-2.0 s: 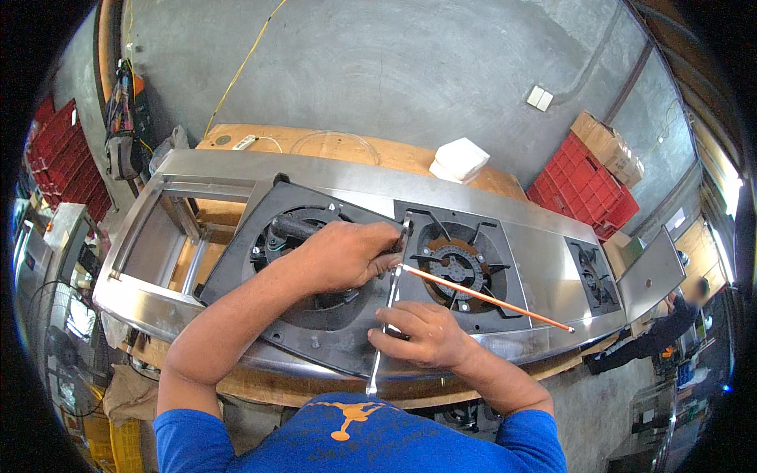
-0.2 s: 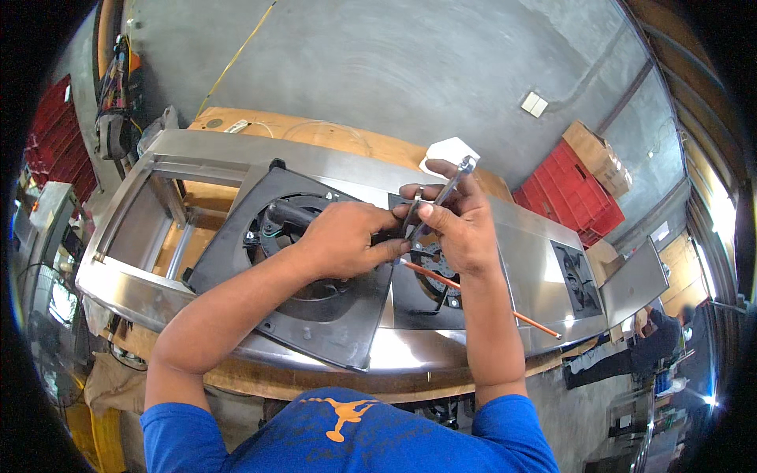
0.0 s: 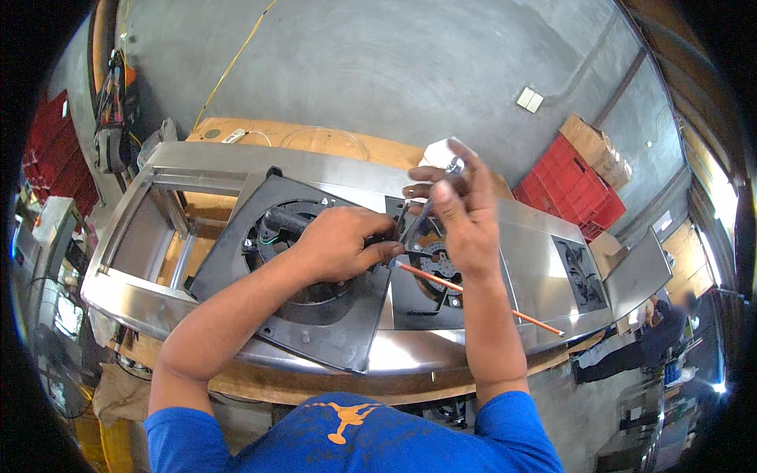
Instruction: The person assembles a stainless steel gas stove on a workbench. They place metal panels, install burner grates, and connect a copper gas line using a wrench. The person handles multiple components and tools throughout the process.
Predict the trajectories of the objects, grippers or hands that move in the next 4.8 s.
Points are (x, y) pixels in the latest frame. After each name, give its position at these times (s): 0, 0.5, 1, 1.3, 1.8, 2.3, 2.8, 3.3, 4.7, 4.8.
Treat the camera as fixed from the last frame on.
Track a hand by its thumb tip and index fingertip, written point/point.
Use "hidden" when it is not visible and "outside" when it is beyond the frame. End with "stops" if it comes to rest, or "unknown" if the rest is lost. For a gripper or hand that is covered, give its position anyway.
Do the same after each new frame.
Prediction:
long silver wrench: (429, 205) (415, 229) (400, 202) (434, 215) (376, 303) (388, 296) (421, 226) (426, 197) (370, 301) (372, 300)
short silver wrench: (402, 220) (396, 209) (395, 213) (404, 211) (411, 211) (416, 207) stops
left hand: (396, 252)/(385, 235) (411, 231)/(397, 212) (408, 229)/(393, 216) (414, 232)/(401, 217) (413, 233)/(408, 219) (418, 229)/(408, 219) (414, 218)/(402, 217) (414, 222)/(403, 215) stops
right hand: (436, 182)/(443, 148) (457, 165)/(445, 160) (426, 147)/(416, 143) (496, 144)/(475, 136) (376, 350)/(386, 336) (409, 329)/(410, 327) (471, 140)/(446, 130) (445, 139)/(432, 134) (354, 360)/(349, 346) (356, 361)/(350, 347)

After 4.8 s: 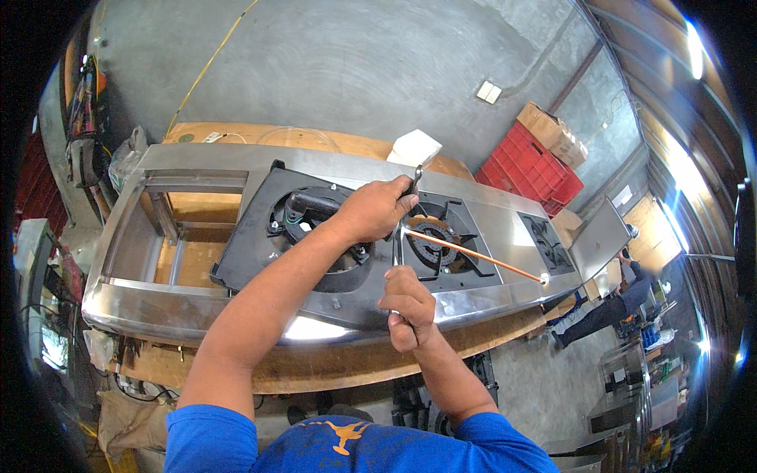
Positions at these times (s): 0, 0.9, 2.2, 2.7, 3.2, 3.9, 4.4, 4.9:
long silver wrench: (397, 260) (423, 227) (407, 190) (410, 181) (411, 171) (409, 163) (432, 167) (456, 311)
short silver wrench: (414, 184) (406, 185) (402, 179) (404, 173) (402, 177) (403, 174) (399, 179) (399, 171)
left hand: (416, 198)/(405, 193) (417, 204)/(401, 197) (422, 194)/(395, 193) (423, 191)/(397, 188) (416, 188)/(394, 190) (411, 184)/(396, 184) (410, 188)/(389, 188) (412, 176)/(387, 177)
right hand: (390, 315)/(383, 304) (446, 206)/(426, 173) (442, 128)/(416, 133) (439, 122)/(412, 138) (429, 109)/(421, 117) (415, 118)/(423, 119) (430, 134)/(425, 141) (450, 309)/(450, 295)

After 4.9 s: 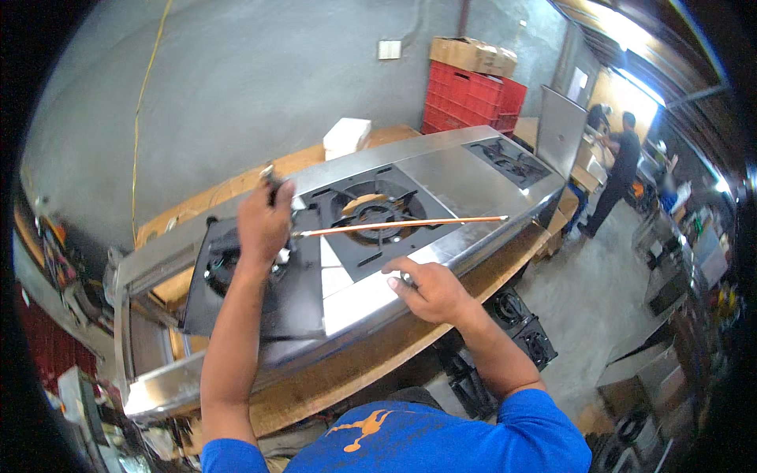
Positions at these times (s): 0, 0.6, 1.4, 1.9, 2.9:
long silver wrench: (407, 279) (467, 215) (472, 204) (473, 204) hidden
short silver wrench: (271, 187) (426, 258) (430, 252) (437, 256) hidden
left hand: (291, 181)/(279, 193) (410, 276)/(421, 258) (437, 276)/(423, 244) (365, 306)/(357, 295) (218, 261)/(209, 254)
right hand: (390, 282)/(388, 268) (459, 241)/(451, 225) (472, 224)/(471, 201) (496, 197)/(492, 189) (259, 250)/(253, 222)

